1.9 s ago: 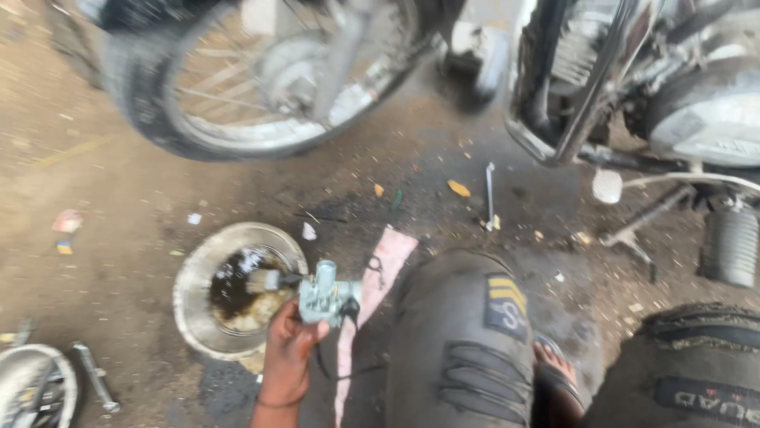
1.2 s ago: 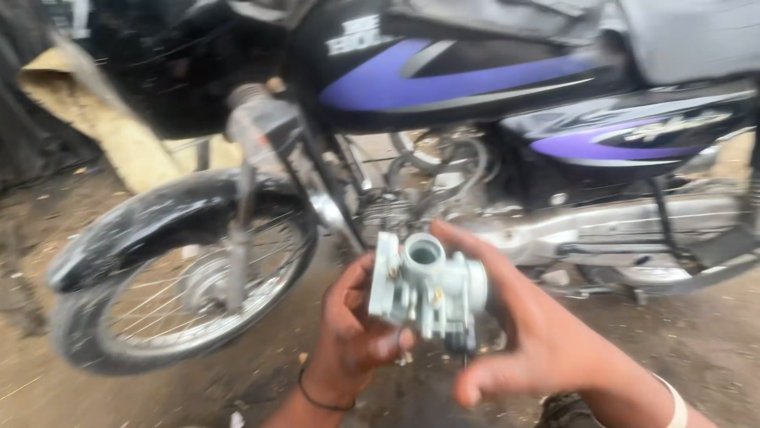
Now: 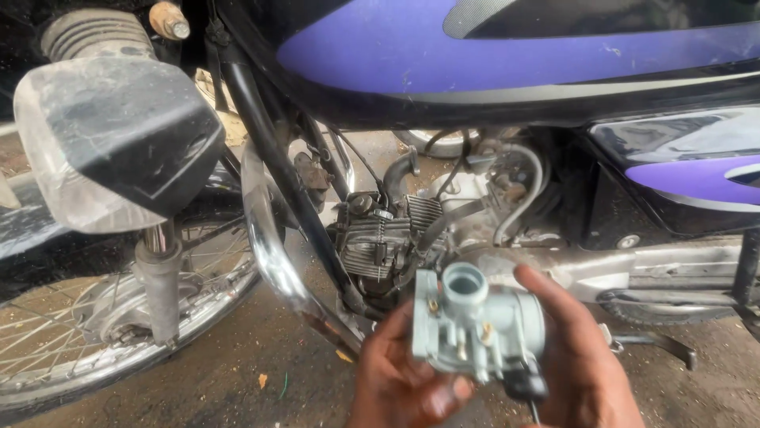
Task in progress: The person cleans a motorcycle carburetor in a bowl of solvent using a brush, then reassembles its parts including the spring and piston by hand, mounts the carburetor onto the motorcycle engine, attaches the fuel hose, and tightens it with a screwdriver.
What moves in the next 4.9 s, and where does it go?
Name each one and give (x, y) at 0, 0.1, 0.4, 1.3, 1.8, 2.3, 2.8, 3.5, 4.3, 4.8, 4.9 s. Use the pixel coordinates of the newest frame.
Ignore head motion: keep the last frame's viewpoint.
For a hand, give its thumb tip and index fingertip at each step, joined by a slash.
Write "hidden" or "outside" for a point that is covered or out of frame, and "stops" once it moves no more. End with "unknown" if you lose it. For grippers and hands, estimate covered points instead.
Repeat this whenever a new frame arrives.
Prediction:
silver carburetor body: (475, 327) (484, 347) (499, 362) (486, 332) (431, 343) (431, 386) (420, 366) (435, 329) (440, 320) (415, 300) (419, 300)
throttle piston with needle, spring and cap on cable: (382, 228) (382, 228) (382, 228) (382, 228) (382, 228) (379, 231) (412, 230) (422, 219) (437, 198) (423, 202) (425, 203)
left hand: (466, 374)/(448, 295) (459, 377)/(439, 300) (450, 351)/(460, 330) (468, 369)/(456, 308) (442, 366)/(424, 343) (436, 412)/(420, 391) (420, 399)/(409, 367) (445, 355)/(420, 315) (458, 336)/(402, 304) (436, 316)/(388, 289) (436, 317)/(385, 288)
right hand: (529, 418)/(519, 280) (549, 290)/(509, 277) (592, 339)/(555, 322) (521, 365)/(521, 312) (402, 251)/(404, 245) (365, 260)/(386, 250) (416, 233)/(414, 228) (426, 233)/(414, 222) (454, 201)/(425, 194) (429, 216)/(408, 205) (433, 218)/(411, 206)

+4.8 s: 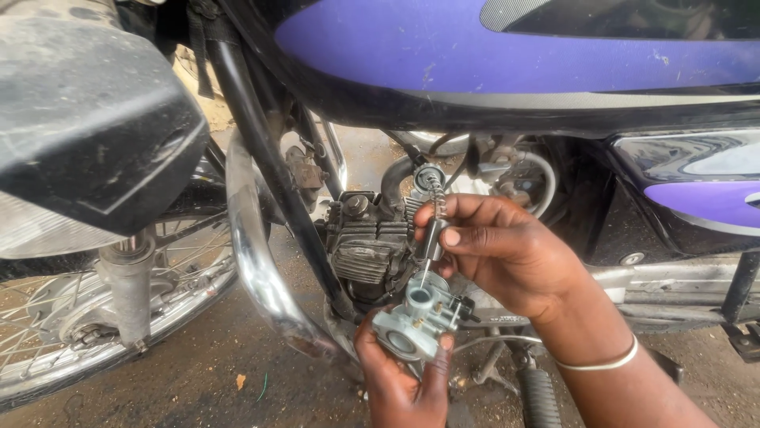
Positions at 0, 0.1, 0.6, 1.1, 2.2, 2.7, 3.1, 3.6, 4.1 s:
silver carburetor body: (418, 322) (423, 323) (433, 337) (405, 319) (452, 377) (418, 321) (437, 336) (475, 393) (476, 408)
throttle piston with needle, spring and cap on cable: (438, 218) (440, 219) (429, 230) (422, 233) (438, 221) (438, 209) stops
left hand: (441, 342)/(388, 307) (441, 343)/(386, 307) (448, 356)/(399, 314) (429, 340)/(390, 302) (460, 396)/(420, 348) (434, 351)/(401, 306) (440, 357)/(397, 307) (471, 412)/(437, 354) outside/(433, 364)
right hand: (448, 238)/(423, 221) (453, 240)/(426, 223) (449, 249)/(414, 228) (431, 253)/(412, 238) (451, 236)/(426, 220) (443, 224)/(428, 211) (442, 231)/(424, 211) stops

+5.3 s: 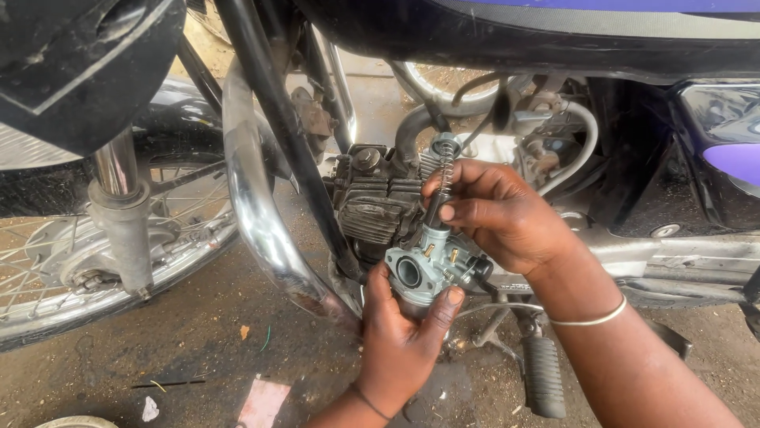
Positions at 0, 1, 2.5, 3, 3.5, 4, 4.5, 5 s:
silver carburetor body: (426, 269) (423, 252) (419, 246) (413, 246) (417, 239) (418, 239) (417, 234) (405, 229)
throttle piston with needle, spring and cap on cable: (444, 187) (446, 177) (432, 180) (427, 178) (428, 175) (428, 176) (424, 172) (412, 174)
left hand: (451, 297)/(411, 255) (462, 281)/(395, 242) (442, 268)/(388, 235) (440, 266)/(385, 236) (444, 259)/(389, 230) (441, 258)/(390, 229) (445, 254)/(390, 229) (436, 249)/(379, 228)
right hand: (446, 215)/(431, 191) (451, 188)/(439, 191) (436, 200)/(455, 174) (429, 202)/(447, 195) (438, 193)/(447, 185) (433, 194)/(437, 201) (439, 147)/(441, 144) (423, 172)/(415, 158)

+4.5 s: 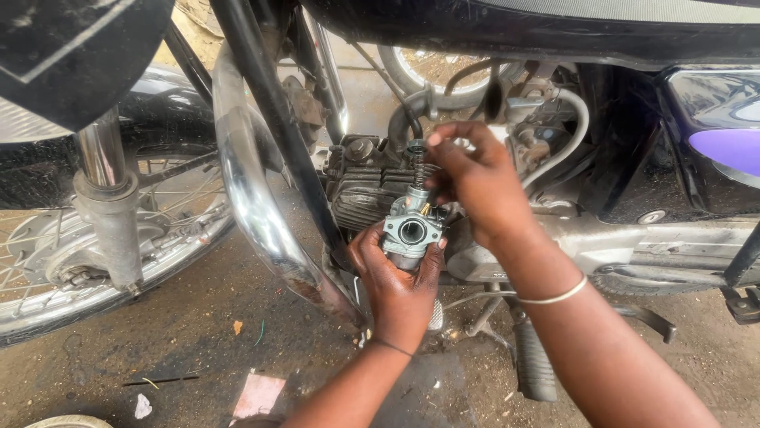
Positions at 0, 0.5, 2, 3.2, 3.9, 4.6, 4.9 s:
silver carburetor body: (412, 227) (400, 223) (407, 228) (404, 228) (393, 223) (399, 220) (406, 217)
throttle piston with needle, spring and cap on cable: (418, 165) (406, 167) (412, 168) (410, 173) (404, 178) (408, 178) (421, 170)
left hand: (440, 247)/(385, 223) (431, 242)/(374, 222) (433, 249)/(380, 224) (425, 248)/(376, 222) (420, 243)/(373, 220) (425, 241)/(375, 218) (427, 241)/(381, 216)
right hand: (433, 141)/(435, 137) (417, 166)/(409, 152) (408, 180)/(412, 156) (419, 177)/(409, 165) (418, 189)/(406, 174) (423, 186)/(409, 180) (430, 194)/(419, 195)

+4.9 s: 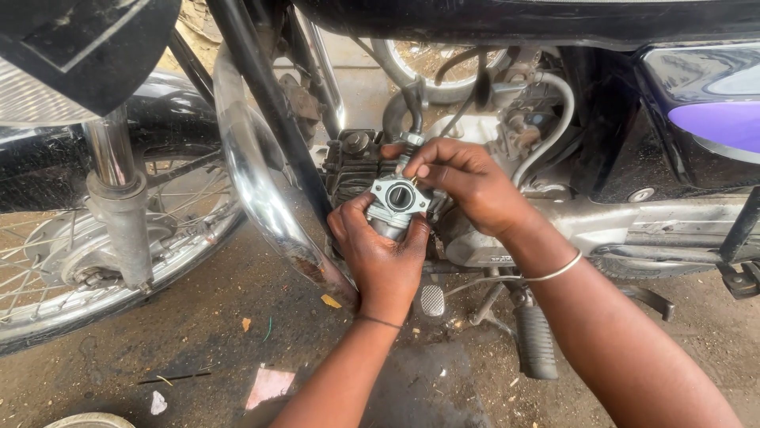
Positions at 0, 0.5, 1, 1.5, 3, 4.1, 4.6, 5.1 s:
silver carburetor body: (398, 199) (403, 214) (404, 217) (398, 215) (398, 206) stops
throttle piston with needle, spring and cap on cable: (410, 151) (416, 146) (423, 142) (420, 139) (408, 145) (400, 150) (408, 151) (412, 160)
left hand: (420, 221)/(374, 198) (425, 234)/(380, 207) (426, 236)/(377, 209) (421, 234)/(374, 206) (419, 226)/(373, 196) (412, 217)/(365, 192) (417, 217)/(371, 197) (423, 220)/(373, 203)
right hand: (419, 173)/(408, 175) (419, 144)/(424, 114) (424, 139)/(424, 106) (416, 160)/(419, 120) (412, 122)/(402, 125) (409, 135)/(395, 138) (411, 143)/(398, 145) (402, 156)/(417, 154)

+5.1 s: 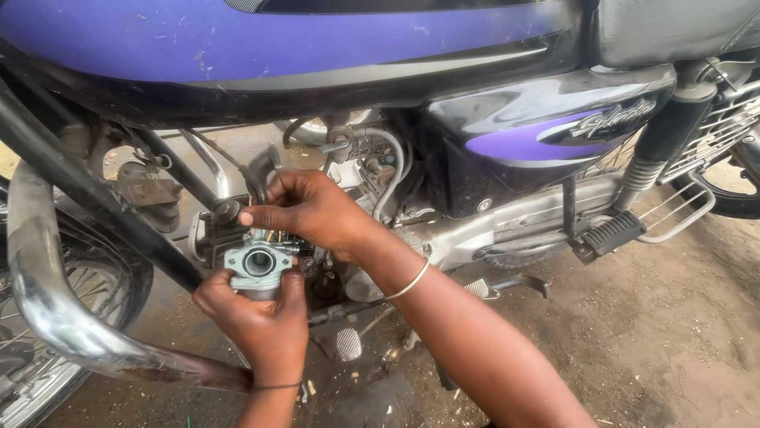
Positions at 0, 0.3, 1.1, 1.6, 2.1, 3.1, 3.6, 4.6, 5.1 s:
left hand: (294, 270)/(236, 269) (297, 272)/(238, 269) (287, 275)/(232, 264) (287, 274)/(230, 266) (289, 275)/(235, 265) (290, 266)/(235, 261) (289, 264)/(262, 251) (288, 263)/(245, 261) (292, 262)/(236, 260)
right hand: (246, 220)/(265, 212) (241, 222)/(279, 211) (231, 221)/(238, 213) (262, 178)/(239, 193) (254, 196)/(242, 219) (259, 189)/(241, 211) (261, 191)/(245, 212) (247, 209)/(251, 223) (253, 201)/(250, 209)

